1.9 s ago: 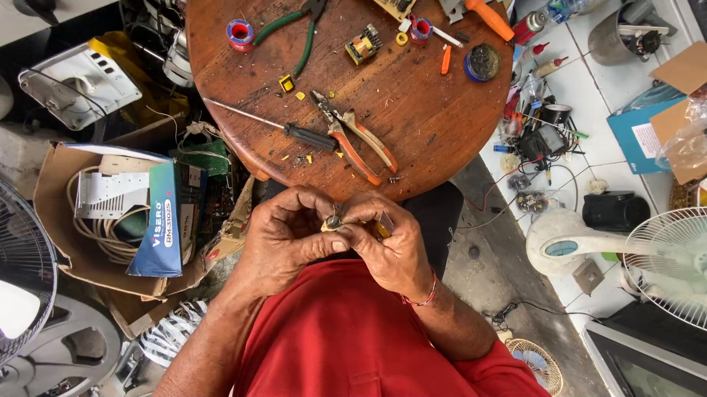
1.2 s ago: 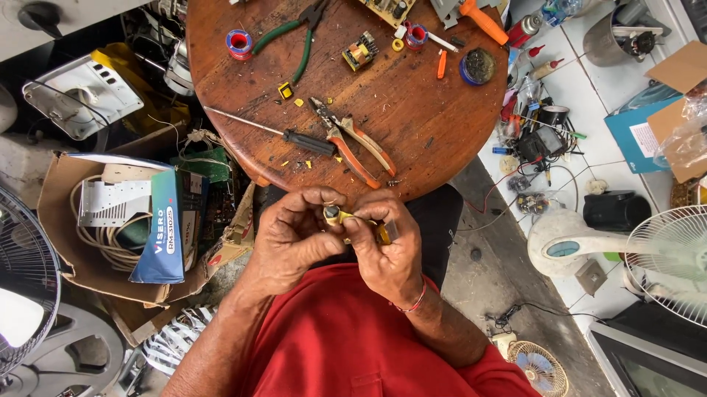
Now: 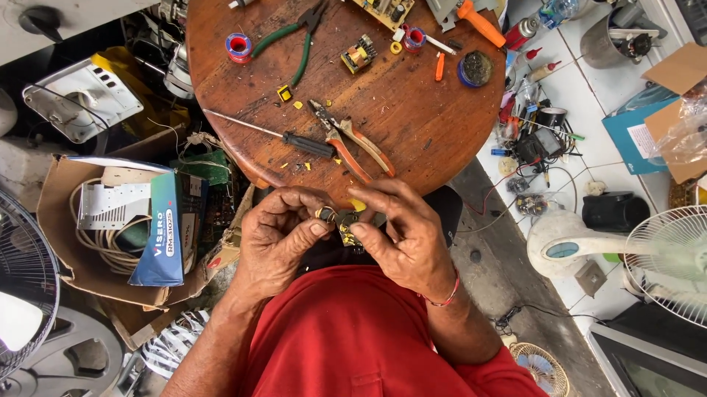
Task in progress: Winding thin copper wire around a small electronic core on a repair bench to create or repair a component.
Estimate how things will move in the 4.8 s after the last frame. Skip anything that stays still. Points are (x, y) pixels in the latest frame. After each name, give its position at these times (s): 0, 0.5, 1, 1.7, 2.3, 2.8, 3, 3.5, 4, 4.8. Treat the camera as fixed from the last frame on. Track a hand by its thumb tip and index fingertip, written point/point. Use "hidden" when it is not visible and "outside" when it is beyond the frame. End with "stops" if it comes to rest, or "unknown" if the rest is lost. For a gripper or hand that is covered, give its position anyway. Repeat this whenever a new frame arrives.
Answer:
small yellow-taped transformer core: (326, 214) (325, 206) (337, 233) (301, 190) (294, 174) (328, 184) (332, 193) (326, 182) (322, 182) (340, 205)
yellow utility knife: (358, 205) (384, 222) (390, 212) (411, 227) (428, 212) (466, 209) hidden hidden hidden hidden
thin copper wire: hidden (340, 208) (348, 214) (352, 210) (365, 188) (357, 202) (353, 208) (345, 222) (349, 214) (356, 202)
left hand: (325, 225)/(316, 199) (329, 219)/(325, 204) (332, 236)/(336, 220) (295, 193)/(294, 184) (291, 183)/(281, 176) (329, 195)/(324, 180) (330, 202)/(323, 189) (317, 192)/(318, 181) (312, 197)/(313, 184) (334, 211)/(336, 202)
right hand: (361, 222)/(353, 187) (350, 209)/(357, 208) (366, 197)/(371, 197) (393, 206)/(406, 206) (384, 204)/(392, 187) (417, 197)/(407, 172) (347, 197)/(336, 180) (351, 220)/(350, 222) (371, 210)/(373, 212) (365, 200)/(354, 202)

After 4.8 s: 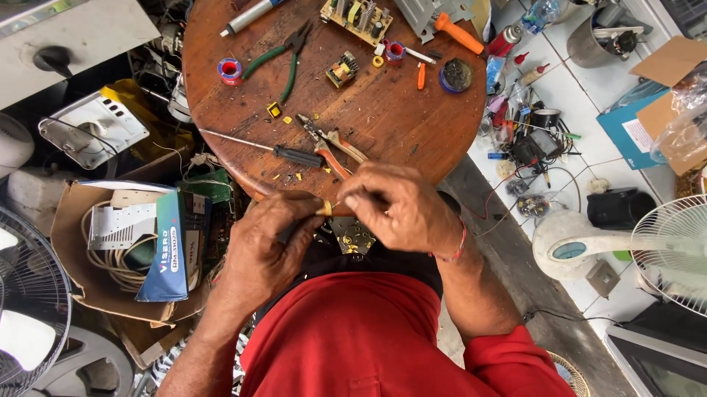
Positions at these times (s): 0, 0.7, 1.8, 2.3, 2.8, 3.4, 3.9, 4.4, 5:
small yellow-taped transformer core: (324, 207) (305, 202) (326, 216) (323, 240) (346, 283) (356, 254) (334, 197) (352, 206) (348, 213)
thin copper wire: (338, 204) hidden (439, 240) (443, 250) (465, 244) (456, 183) (447, 203) (407, 131) (401, 149)
left hand: (319, 214)/(319, 205) (298, 211)/(304, 203) (320, 226)/(316, 220) (318, 254)/(310, 243) (341, 295)/(343, 284) (353, 261)/(355, 253) (329, 205)/(326, 196) (347, 211)/(347, 203) (342, 221)/(342, 214)
right hand: (346, 201)/(336, 204) (358, 163)/(358, 163) (327, 233)/(333, 193) (337, 248)/(335, 242) (360, 247)/(358, 242) (402, 184)/(392, 185) (382, 225)/(369, 232) (386, 158)/(376, 154) (420, 139)/(408, 139)

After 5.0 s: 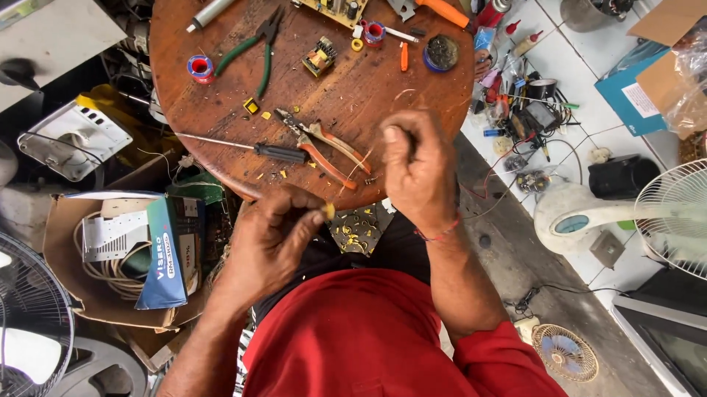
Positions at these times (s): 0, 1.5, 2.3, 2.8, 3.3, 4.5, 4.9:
small yellow-taped transformer core: (328, 211) (316, 162) (319, 191) (301, 169) (315, 181) (342, 222) (317, 209)
thin copper wire: (378, 138) (412, 127) (448, 112) (425, 169) (433, 169) (461, 169) (440, 162)
left hand: (322, 219)/(322, 212) (308, 169)/(304, 161) (307, 187)/(309, 185) (287, 169)/(294, 170) (299, 181)/(305, 182) (336, 217)/(335, 221) (299, 200)/(313, 203)
right hand: (397, 126)/(385, 127) (336, 208)/(338, 206) (377, 132)/(375, 132) (341, 231)/(337, 231) (347, 230)/(337, 220) (367, 179)/(364, 176) (347, 197)/(343, 186)

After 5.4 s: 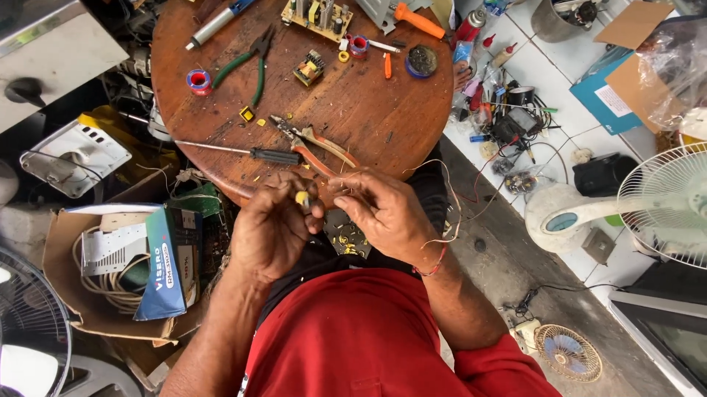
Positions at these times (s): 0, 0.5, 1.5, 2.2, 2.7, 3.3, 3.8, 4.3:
small yellow-taped transformer core: (303, 200) (313, 200) (333, 200) hidden hidden (310, 212) (312, 198) (313, 207)
yellow utility knife: hidden hidden hidden (406, 215) (480, 259) (522, 285) (539, 303) hidden
thin copper wire: (436, 164) (416, 185) (352, 203) (382, 173) (393, 211) (469, 220) (469, 220) hidden
left hand: (287, 187)/(302, 187) (339, 198)/(322, 182) (346, 200)/(342, 154) (307, 166)/(308, 167) (377, 218)/(375, 206) (314, 216)/(317, 200) (307, 202)/(305, 191) (317, 222)/(310, 199)
right hand: (342, 197)/(332, 179) (336, 211)/(324, 185) (348, 192)/(341, 183) (390, 184)/(387, 165) (402, 217)/(401, 205) (502, 238)/(507, 235) (513, 240)/(521, 249) (355, 206)/(339, 184)

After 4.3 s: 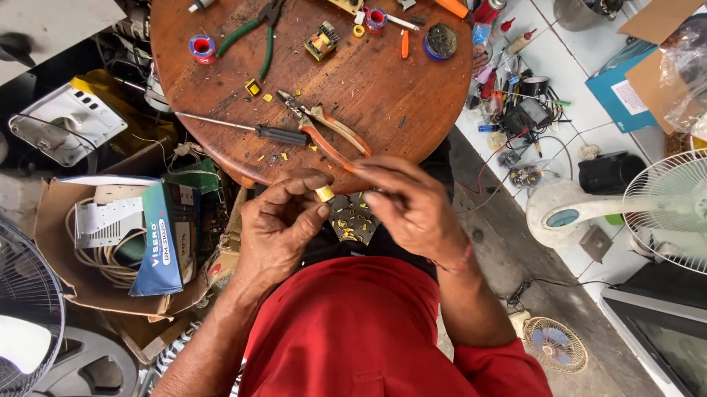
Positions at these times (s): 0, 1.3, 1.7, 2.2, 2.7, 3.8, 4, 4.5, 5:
small yellow-taped transformer core: (325, 192) (314, 171) (327, 173) (319, 184) (324, 190) (330, 194) (331, 196) (337, 199) (335, 200)
yellow utility knife: hidden hidden hidden (433, 221) (431, 223) (430, 225) (427, 226) (434, 238) (429, 238)
left hand: (328, 208)/(322, 183) (310, 182)/(310, 181) (322, 183)/(325, 156) (321, 195)/(316, 166) (335, 202)/(324, 174) (340, 208)/(331, 188) (339, 208)/(330, 191) (338, 213)/(337, 191) (338, 210)/(329, 195)
right hand: (369, 194)/(355, 169) (477, 217)/(483, 219) (472, 214)/(472, 200) (342, 214)/(331, 185) (338, 217)/(332, 190) (345, 215)/(333, 184) (344, 215)/(334, 187) (355, 225)/(351, 188) (349, 221)/(340, 189)

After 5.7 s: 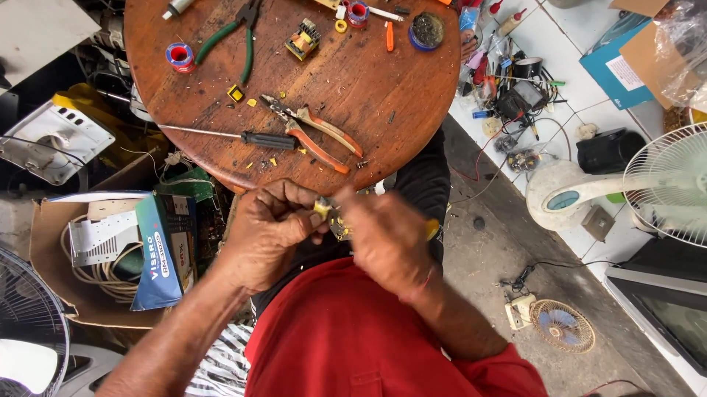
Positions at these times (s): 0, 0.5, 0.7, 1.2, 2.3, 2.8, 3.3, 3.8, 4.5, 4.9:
small yellow-taped transformer core: (323, 207) (332, 200) (333, 204) (335, 204) (328, 204) (347, 206) (342, 211) (334, 202) stops
yellow utility knife: (429, 228) (425, 233) (421, 235) hidden (381, 223) (383, 227) (395, 228) (414, 231) (440, 235) (441, 236)
left hand: (325, 218)/(322, 203) (333, 208)/(333, 195) (336, 215)/(334, 199) (344, 215)/(327, 203) (332, 205)/(328, 199) (346, 220)/(335, 198) (348, 219)/(335, 204) (333, 212)/(333, 186) stops
right hand: (348, 214)/(340, 197) (348, 223)/(345, 186) (346, 226)/(338, 192) (357, 220)/(346, 191) (353, 215)/(359, 203) (368, 209)/(376, 198) (399, 195)/(402, 179) (381, 231)/(373, 199) (354, 233)/(349, 210) (353, 232)/(349, 211)

